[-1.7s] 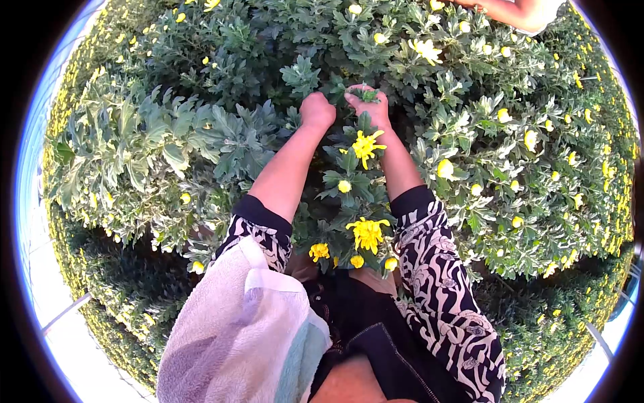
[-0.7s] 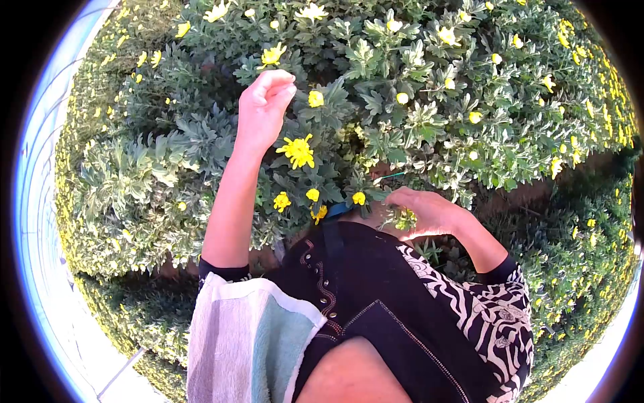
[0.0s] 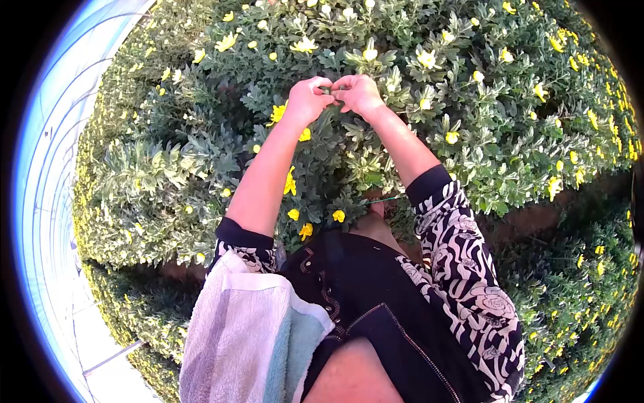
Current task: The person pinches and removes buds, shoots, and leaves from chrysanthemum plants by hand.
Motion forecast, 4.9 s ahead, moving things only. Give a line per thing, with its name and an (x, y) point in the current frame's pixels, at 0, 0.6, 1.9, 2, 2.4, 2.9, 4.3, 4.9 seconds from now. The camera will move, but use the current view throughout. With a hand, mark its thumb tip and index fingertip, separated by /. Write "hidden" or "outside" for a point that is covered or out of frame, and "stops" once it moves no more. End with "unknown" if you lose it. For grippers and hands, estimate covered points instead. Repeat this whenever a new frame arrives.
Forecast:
left hand: (330, 99)/(331, 85) (319, 103)/(315, 97) (241, 276)/(247, 269) (245, 280)/(251, 272) (249, 279)/(254, 268) (246, 262)/(252, 253) (271, 207)/(270, 171) (256, 251)/(270, 236)
right hand: (334, 94)/(333, 91) (363, 113)/(363, 110) (378, 266)/(384, 258) (382, 264)/(388, 255) (374, 233)/(376, 223) (319, 180)/(321, 161) (339, 182)/(343, 179) (405, 259)/(409, 257)

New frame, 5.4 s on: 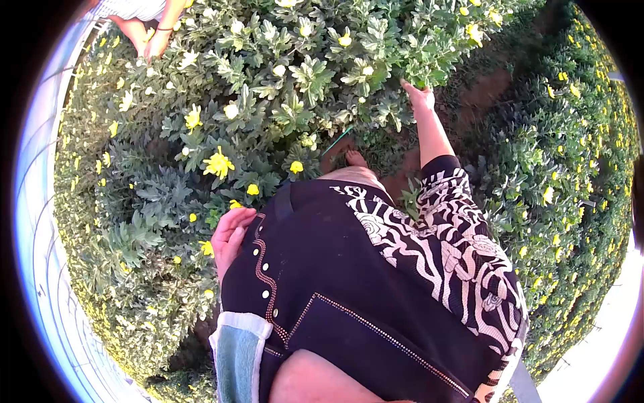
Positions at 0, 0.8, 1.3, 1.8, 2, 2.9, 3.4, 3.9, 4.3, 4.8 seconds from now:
left hand: (241, 228)/(242, 207) (294, 189)/(289, 171) (306, 177)/(301, 160) (315, 168)/(313, 151) (318, 169)/(316, 152) (316, 167)/(315, 151) (321, 157)/(321, 141) (429, 42)/(428, 34) (440, 71)/(439, 68) (315, 161)/(317, 148)
right hand: (402, 83)/(415, 88) (395, 87)/(397, 83) (404, 94)/(404, 89) (461, 47)/(457, 41) (448, 44)/(444, 40) (448, 61)/(447, 62) (429, 46)/(429, 41) (425, 47)/(428, 48) (424, 54)/(425, 51) (449, 58)/(451, 57)

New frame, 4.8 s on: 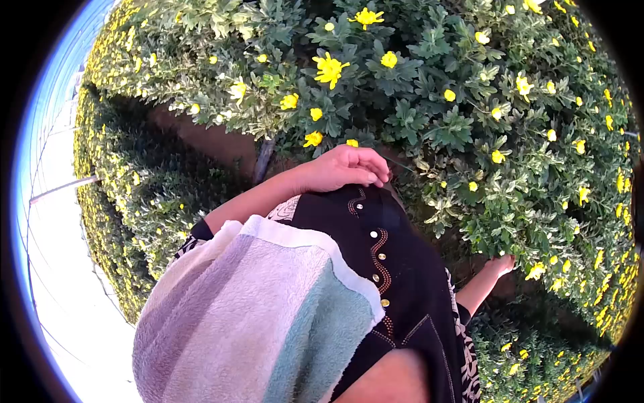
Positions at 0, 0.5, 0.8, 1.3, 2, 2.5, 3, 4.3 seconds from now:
left hand: (373, 180)/(386, 175) (266, 120)/(270, 114) (285, 91)/(284, 80) (291, 84)/(295, 79) (292, 71)/(290, 76) (301, 87)/(304, 84) (292, 75)/(293, 86) (236, 177)/(236, 173)
right hand: (509, 250)/(510, 251) (396, 145)/(394, 142) (324, 91)/(324, 88) (290, 80)/(289, 70) (297, 97)/(291, 89) (294, 69)/(288, 62) (294, 69)/(294, 69) (260, 131)/(258, 128)

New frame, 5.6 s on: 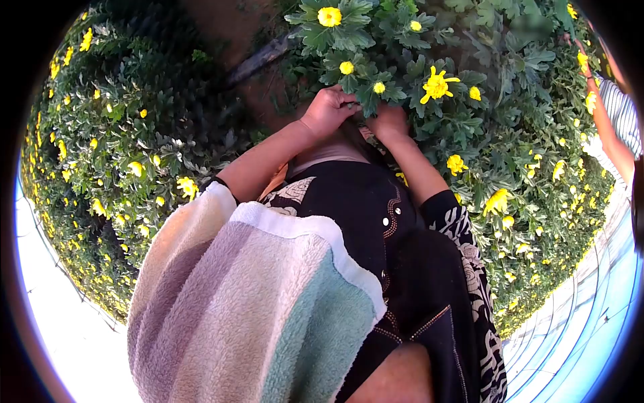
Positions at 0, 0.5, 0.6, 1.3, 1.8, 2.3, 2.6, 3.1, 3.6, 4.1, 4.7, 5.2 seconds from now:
tall leafy chrysanthemum stem: (503, 14) (503, 14) (503, 14) (503, 14) outside outside outside (516, 3) outside outside outside outside
left hand: (354, 113)/(362, 103) (352, 96)/(355, 91) (342, 95)/(345, 92) outside (245, 22)/(250, 22) (208, 67)/(213, 66) outside unknown
right hand: (371, 113)/(377, 104) (372, 111)/(375, 110) (372, 112)/(375, 110) (447, 37)/(447, 29) (477, 8)/(488, 12) outside (482, 14)/(489, 6) (451, 10)/(458, 2) (476, 14)/outside (475, 4)/(490, 15) outside (431, 17)/(433, 22)

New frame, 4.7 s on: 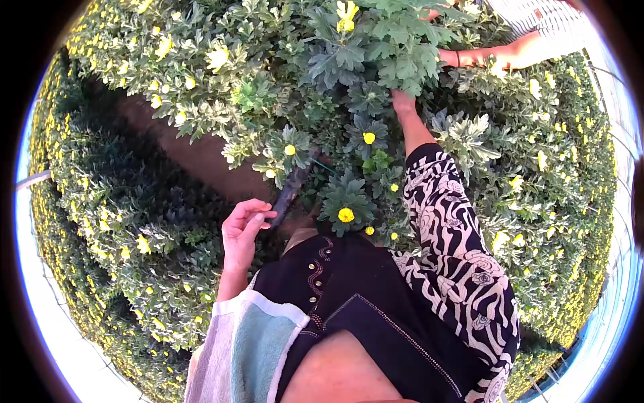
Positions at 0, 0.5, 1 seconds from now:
tall leafy chrysanthemum stem: (406, 42) (386, 37) (401, 67)
left hand: (260, 215)/(263, 204) (267, 224)/(268, 216) (271, 231)/(272, 224)
right hand: (390, 82)/(394, 76) (390, 113)/(393, 114) (417, 110)/(432, 120)

